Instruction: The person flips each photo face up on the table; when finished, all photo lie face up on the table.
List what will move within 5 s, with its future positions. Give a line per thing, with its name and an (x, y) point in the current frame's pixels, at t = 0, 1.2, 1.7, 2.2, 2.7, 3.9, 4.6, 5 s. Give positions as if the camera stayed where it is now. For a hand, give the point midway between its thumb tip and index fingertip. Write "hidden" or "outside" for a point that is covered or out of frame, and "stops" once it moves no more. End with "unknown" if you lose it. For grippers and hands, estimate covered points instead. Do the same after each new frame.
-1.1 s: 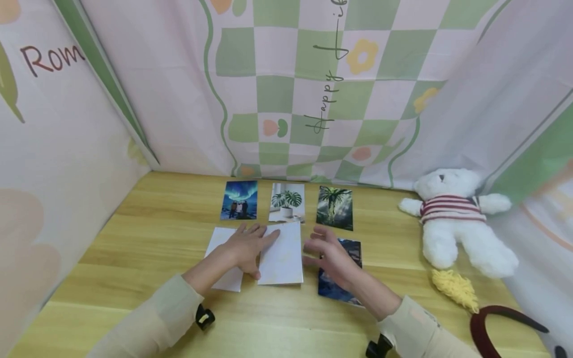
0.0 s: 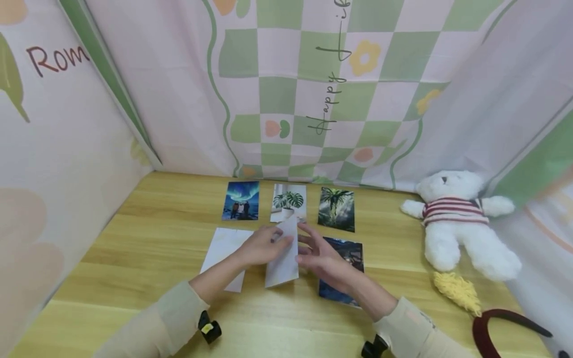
ballet dancers photo: (284, 253) (289, 259) (284, 259) (282, 262) (286, 264) stops
left hand: (299, 234) (304, 236) (293, 250) (284, 244) (292, 259) (291, 262) (235, 254) (226, 257)
right hand: (309, 237) (297, 259) (295, 272) (294, 281) (299, 284) (297, 278) (268, 254) (254, 247)

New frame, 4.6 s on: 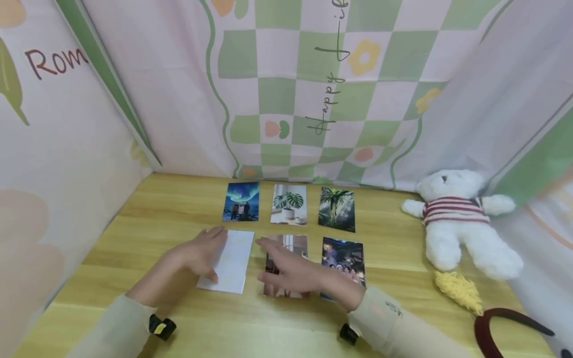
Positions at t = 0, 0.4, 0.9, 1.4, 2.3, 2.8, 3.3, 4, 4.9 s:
left hand: (236, 255) (226, 258) (227, 260) (227, 260) (240, 248) (245, 239) (249, 238) (230, 234) (231, 258)
right hand: (268, 255) (254, 248) (256, 244) (265, 242) (260, 251) (251, 255) (242, 259) (236, 282) (243, 287)

